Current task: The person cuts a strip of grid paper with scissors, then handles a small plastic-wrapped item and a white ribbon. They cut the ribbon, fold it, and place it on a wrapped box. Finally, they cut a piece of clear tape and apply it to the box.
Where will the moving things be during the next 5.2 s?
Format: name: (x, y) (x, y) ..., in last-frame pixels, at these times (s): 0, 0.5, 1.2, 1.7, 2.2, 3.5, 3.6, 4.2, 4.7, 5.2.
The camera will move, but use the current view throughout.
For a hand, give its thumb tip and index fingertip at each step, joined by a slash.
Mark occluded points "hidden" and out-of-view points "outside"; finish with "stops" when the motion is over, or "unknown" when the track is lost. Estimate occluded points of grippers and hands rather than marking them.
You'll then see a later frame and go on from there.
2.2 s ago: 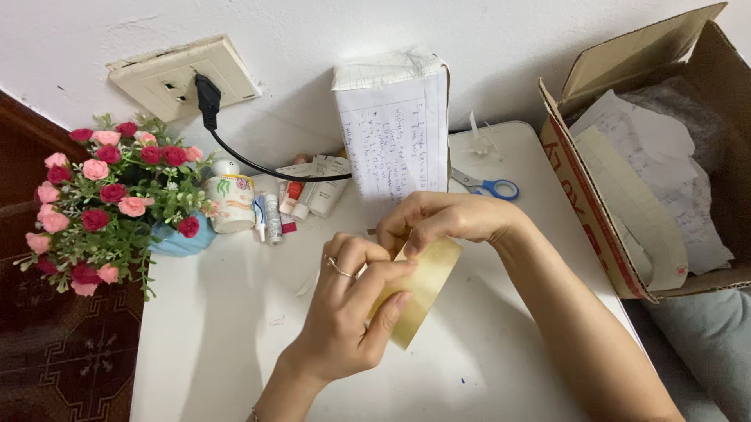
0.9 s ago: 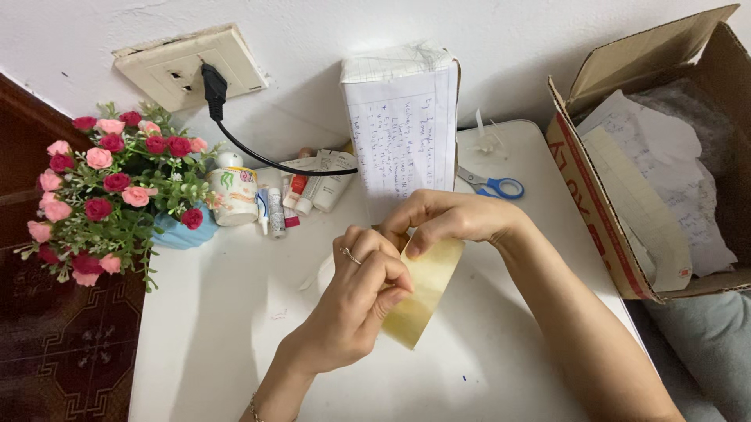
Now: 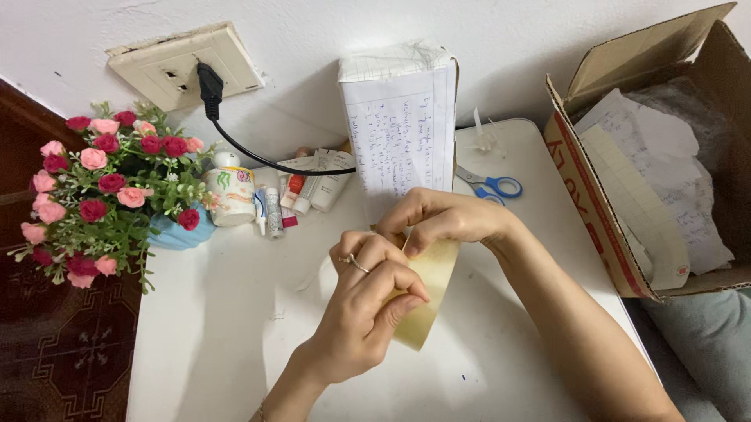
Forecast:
roll of yellowish clear tape: (427, 287) (417, 303) (423, 270) (420, 274) stops
blue-handled scissors: (486, 184) (486, 184) (486, 184) (481, 185) (481, 246) (479, 278) (479, 277) (483, 287) (507, 214) (498, 229)
left hand: (422, 297)/(417, 297) (412, 297)/(414, 298) (432, 258)/(423, 252) (433, 251)/(431, 250) (436, 241)/(461, 233) (443, 236)/(434, 244) (445, 237)/(435, 245) (447, 234)/(438, 241) stops
right hand: (418, 254)/(395, 260) (381, 256)/(381, 260) (494, 165)/(499, 166) (489, 203)/(503, 187) (489, 262)/(500, 239) (517, 330)/(511, 271) (518, 328)/(512, 271) (522, 337)/(522, 285) (573, 247)/(499, 244) (510, 259)/(510, 230)

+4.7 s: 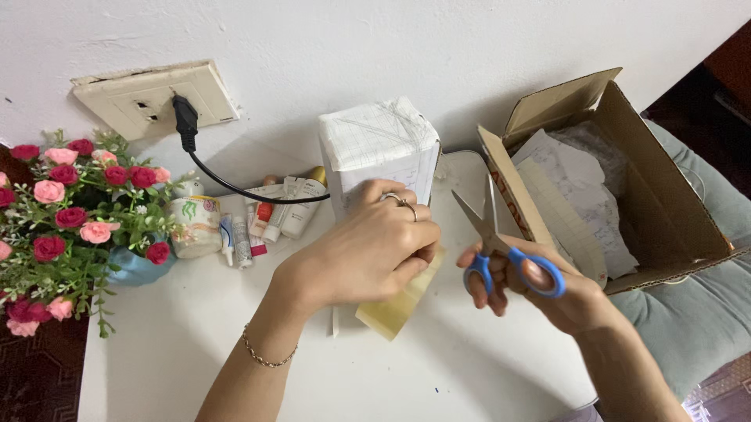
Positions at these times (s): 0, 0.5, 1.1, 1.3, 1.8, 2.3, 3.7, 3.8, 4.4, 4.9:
blue-handled scissors: (493, 244) (477, 255) (461, 299) (463, 295) (465, 289) (469, 285) (458, 281) (469, 275) (463, 262) (446, 251)
small piece of clear tape: hidden hidden hidden hidden hidden hidden (435, 249) (444, 240) (431, 209) (439, 222)
left hand: (423, 261)/(417, 266) (425, 260)/(415, 264) (424, 257)/(417, 261) (424, 259)/(416, 261) (423, 255)/(419, 260) (428, 248)/(425, 244) (445, 248)/(431, 241) (448, 232)/(436, 228) (426, 203)/(424, 206) (436, 219)/(429, 219)
right hand: (529, 266)/(463, 264) (473, 277)/(469, 250) (478, 345)/(474, 296) (480, 339)/(472, 290) (488, 325)/(482, 282) (492, 321)/(487, 278) (483, 319)/(485, 275) (485, 307)/(488, 266) (464, 274)/(481, 252) (446, 225)/(458, 226)

